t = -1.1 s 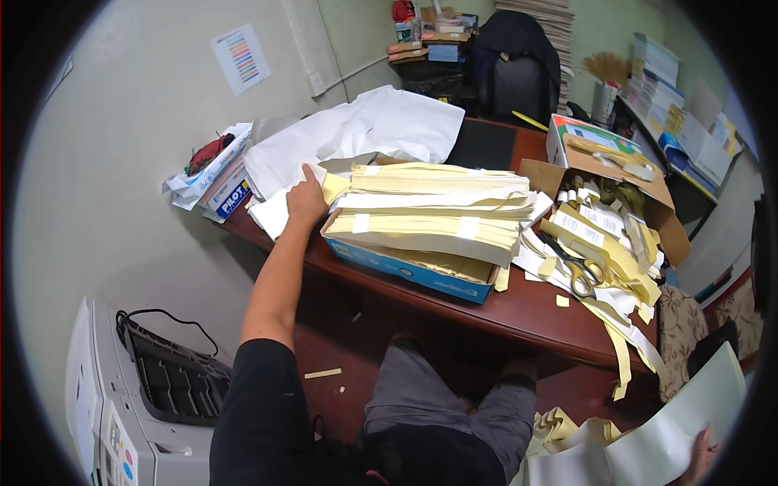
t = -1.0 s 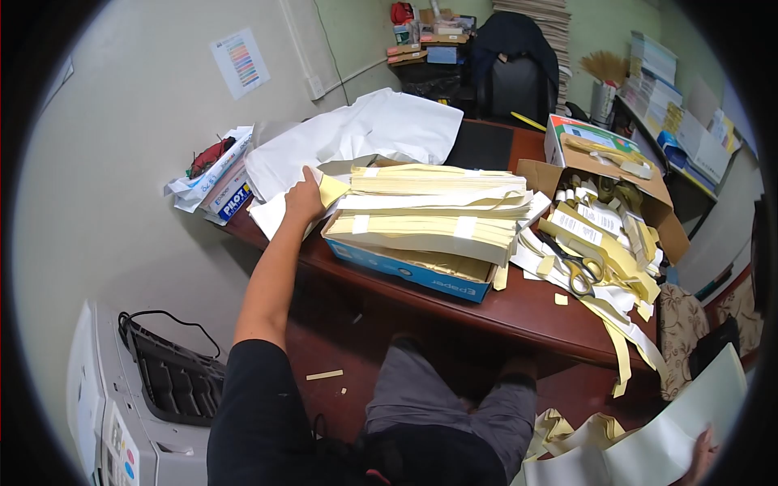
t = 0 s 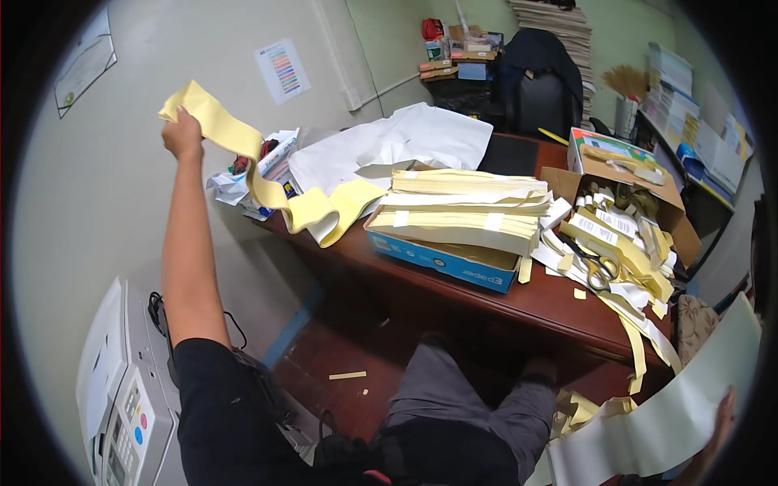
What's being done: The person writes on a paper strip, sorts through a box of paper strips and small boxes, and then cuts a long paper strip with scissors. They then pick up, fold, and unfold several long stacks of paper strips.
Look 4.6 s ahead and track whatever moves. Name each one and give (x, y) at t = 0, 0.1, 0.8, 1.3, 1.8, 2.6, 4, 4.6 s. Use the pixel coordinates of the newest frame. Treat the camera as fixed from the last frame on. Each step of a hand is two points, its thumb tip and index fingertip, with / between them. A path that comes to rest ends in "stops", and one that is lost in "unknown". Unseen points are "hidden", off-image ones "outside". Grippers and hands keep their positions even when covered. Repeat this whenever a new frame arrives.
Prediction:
long yellow-and-white paper strip: (267, 188) (247, 179) (151, 254) (724, 292) hidden hidden hidden hidden
thick stack of long paper strips: (663, 425) (661, 425) (699, 390) hidden hidden hidden hidden hidden
left hand: (178, 107)/(181, 115) (150, 98)/(152, 110) unknown

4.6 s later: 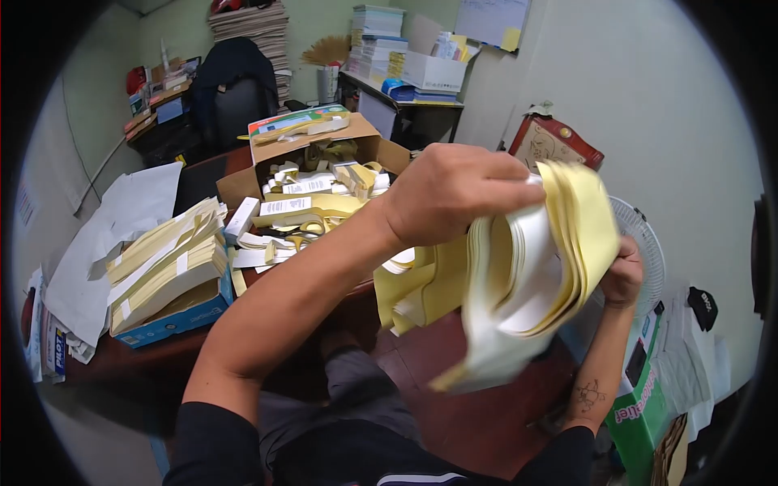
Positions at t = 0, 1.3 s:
thick stack of long paper strips: (523, 261) (469, 278)
left hand: (499, 197)/(530, 190) (468, 217)/(464, 201)
right hand: (616, 261)/(600, 248) (506, 258)/(507, 219)

